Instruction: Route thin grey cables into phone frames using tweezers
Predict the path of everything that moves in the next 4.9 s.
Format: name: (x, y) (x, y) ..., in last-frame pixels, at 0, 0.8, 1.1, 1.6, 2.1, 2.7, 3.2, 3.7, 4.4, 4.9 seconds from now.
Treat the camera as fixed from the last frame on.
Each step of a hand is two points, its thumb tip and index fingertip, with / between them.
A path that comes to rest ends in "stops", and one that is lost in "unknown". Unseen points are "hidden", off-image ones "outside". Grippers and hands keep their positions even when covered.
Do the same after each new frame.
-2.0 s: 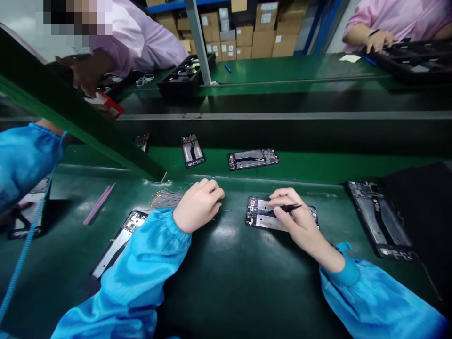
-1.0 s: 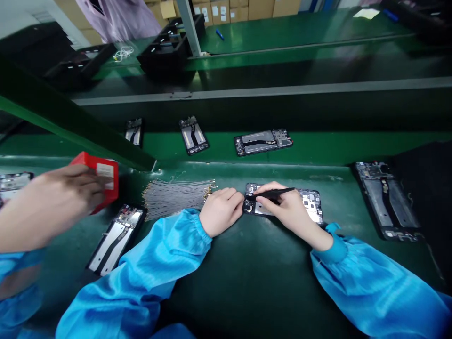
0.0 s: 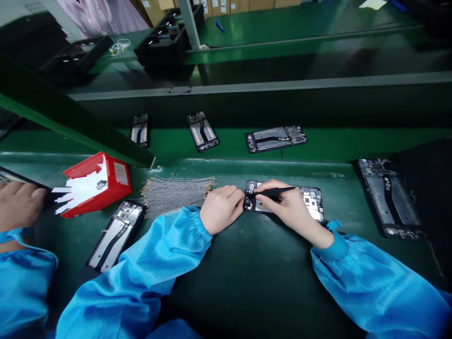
black tweezers: (273, 192) (273, 207) (357, 202) (334, 224) (336, 222) (335, 226) (322, 219) (294, 211) (289, 204) (289, 202)
thin grey cable: (243, 201) (242, 202) (256, 211) (282, 217) (283, 217) (283, 217) (279, 214) (279, 214) (277, 216) (270, 212)
left hand: (242, 199)/(241, 202) (236, 197)/(237, 199) (243, 214)/(246, 218) (273, 219)/(270, 220) (273, 217)/(270, 218) (273, 217)/(271, 218) (276, 211)/(274, 213) (278, 215)/(278, 217) (272, 222)/(283, 220) (267, 214)/(278, 217)
right hand: (260, 196)/(257, 194) (271, 202)/(265, 201) (334, 197)/(334, 201) (311, 222)/(311, 219) (311, 220)/(311, 219) (308, 225)/(309, 221) (309, 218)/(300, 213) (294, 215)/(283, 189) (293, 215)/(280, 187) (291, 214)/(280, 187)

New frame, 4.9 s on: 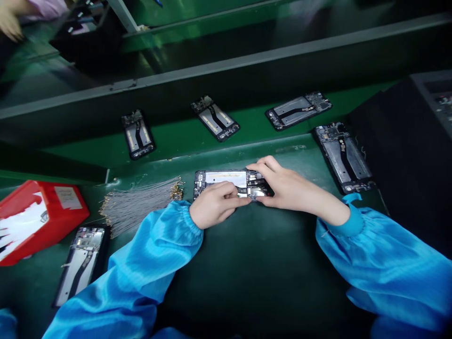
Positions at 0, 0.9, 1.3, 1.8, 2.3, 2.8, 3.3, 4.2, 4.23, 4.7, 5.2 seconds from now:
black tweezers: (258, 184) (256, 182) (253, 181) (244, 178) (242, 179) hidden hidden hidden hidden (241, 203) (242, 212)
open phone frame with black ribbon: (230, 186) (230, 186) (230, 186) (230, 186) (230, 186) (230, 186) (227, 170) (226, 117) (224, 117) (244, 114) (244, 114)
open phone frame with black ribbon: (215, 119) (215, 119) (215, 119) (215, 119) (215, 119) (215, 119) (253, 108) (274, 151) (272, 152) (258, 175) (260, 184)
left hand: (238, 201)/(250, 201) (236, 201)/(246, 202) (237, 203)/(245, 206) (235, 196)/(238, 199) (235, 198)/(237, 201) (237, 204)/(239, 206) (248, 197)/(253, 183) (216, 143)/(208, 131) (215, 143)/(209, 131) (213, 149)/(216, 135) (173, 203)/(175, 190)
right hand: (262, 195)/(248, 171) (254, 196)/(247, 167) (253, 195)/(245, 166) (251, 193)/(236, 165) (252, 193)/(237, 170) (245, 165)/(245, 146) (255, 124)/(269, 114) (268, 167)/(284, 151) (265, 171)/(280, 154) (242, 200)/(236, 186) (238, 204)/(240, 202)

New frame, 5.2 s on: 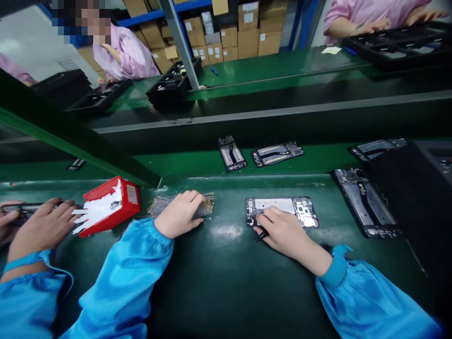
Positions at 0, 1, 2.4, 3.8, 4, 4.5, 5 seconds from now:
black tweezers: (262, 235) (268, 200) (269, 201) (345, 207) (321, 217) (324, 226) (323, 226)
thin grey cable: (201, 202) (240, 203) (246, 208) (258, 222) (270, 223) (282, 225) (283, 226)
left hand: (204, 214)/(207, 203) (238, 209)/(241, 202) (244, 209)/(240, 213) (249, 225)/(248, 229) (261, 230)/(257, 233) (275, 227)/(271, 229) (277, 226)/(273, 228)
right hand: (259, 226)/(261, 225) (263, 203)/(256, 200) (260, 205)/(257, 203) (326, 205)/(324, 208) (312, 217)/(311, 218) (306, 225)/(304, 223) (305, 226)/(304, 224)

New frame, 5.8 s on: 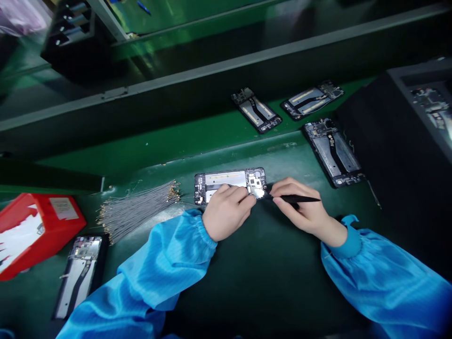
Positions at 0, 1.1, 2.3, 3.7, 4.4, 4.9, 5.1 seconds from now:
black tweezers: (294, 199) (264, 188) (256, 181) (247, 179) (242, 180) stops
thin grey cable: (257, 199) (252, 198) (243, 199) stops
left hand: (249, 201)/(247, 204) (249, 204)/(259, 201) (240, 201)/(252, 201) (238, 196)/(241, 200) (236, 196)/(240, 199) (236, 201)/(243, 204) (237, 202)/(243, 207)
right hand: (276, 200)/(273, 200) (265, 193)/(248, 172) (260, 194)/(244, 170) (250, 194)/(237, 166) (250, 192)/(235, 167) (249, 194)/(237, 171) (250, 193)/(237, 172)

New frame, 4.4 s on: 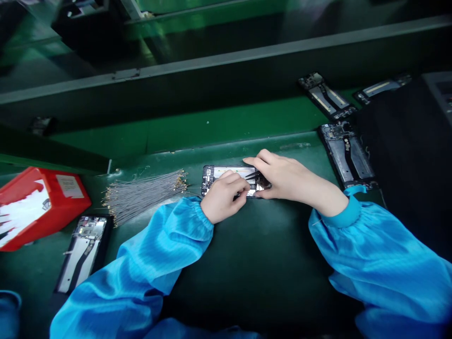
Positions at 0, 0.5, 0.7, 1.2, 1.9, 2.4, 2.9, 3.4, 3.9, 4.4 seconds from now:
black tweezers: (251, 176) (251, 175) (252, 176) hidden hidden hidden (238, 155) (235, 152) (267, 162) (268, 180)
open phone frame with black ribbon: (237, 182) (237, 182) (237, 182) (239, 182) (241, 115) (232, 94) stops
open phone frame with black ribbon: (326, 96) (326, 96) (326, 96) (326, 96) (336, 83) (306, 79) (257, 141) (255, 164) (274, 180) (278, 180)
thin grey cable: hidden hidden hidden hidden hidden hidden hidden (212, 172) (237, 184) (243, 187)
left hand: (244, 191)/(248, 195) (244, 196)/(250, 201) (245, 197)/(250, 203) (246, 202)/(249, 201) (241, 133)/(239, 107) (219, 182)/(221, 172) (209, 183)/(209, 186) (206, 174)/(207, 177) (232, 187)/(231, 190) (242, 192)/(238, 195)
right hand: (258, 189)/(245, 162) (257, 190)/(247, 167) (258, 190)/(247, 168) (267, 141)/(269, 122) (333, 90)/(339, 85) (307, 87)/(307, 82) (254, 149)/(247, 148) (240, 155)/(241, 149) (264, 167)/(271, 164) (259, 186)/(253, 182)

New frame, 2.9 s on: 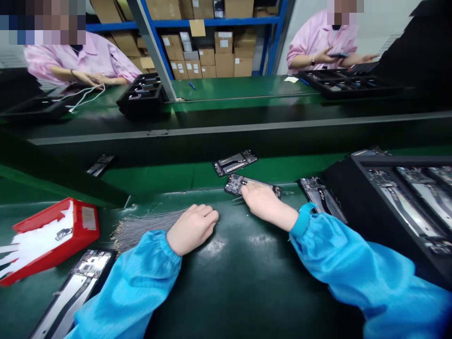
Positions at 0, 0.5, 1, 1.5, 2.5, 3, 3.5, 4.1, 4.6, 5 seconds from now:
black tweezers: (238, 198) (235, 195) (262, 206) (263, 221) (266, 222) (264, 237) (277, 230) (306, 235) (303, 237) (302, 239)
open phone frame with black ribbon: (253, 188) (252, 207) (268, 222) (271, 222) (271, 222) (271, 222) (256, 223) (245, 222) stops
thin grey cable: hidden (215, 212) (236, 224) (241, 227) (244, 230) (244, 232) (230, 230) (273, 251) (269, 241) (269, 241)
left hand: (212, 222)/(212, 225) (210, 213)/(210, 216) (232, 226)/(231, 230) (240, 232)/(237, 236) (241, 235)/(238, 239) (241, 234)/(238, 238) (226, 233)/(235, 221) (264, 247)/(262, 249) (263, 242)/(260, 243) (262, 243)/(261, 244)
right hand: (250, 194)/(245, 193) (239, 198)/(240, 193) (259, 210)/(265, 208) (255, 226)/(251, 222) (254, 226)/(253, 225) (252, 237)/(250, 237) (267, 230)/(266, 227) (293, 234)/(291, 231) (287, 239)/(285, 239) (286, 242)/(285, 240)

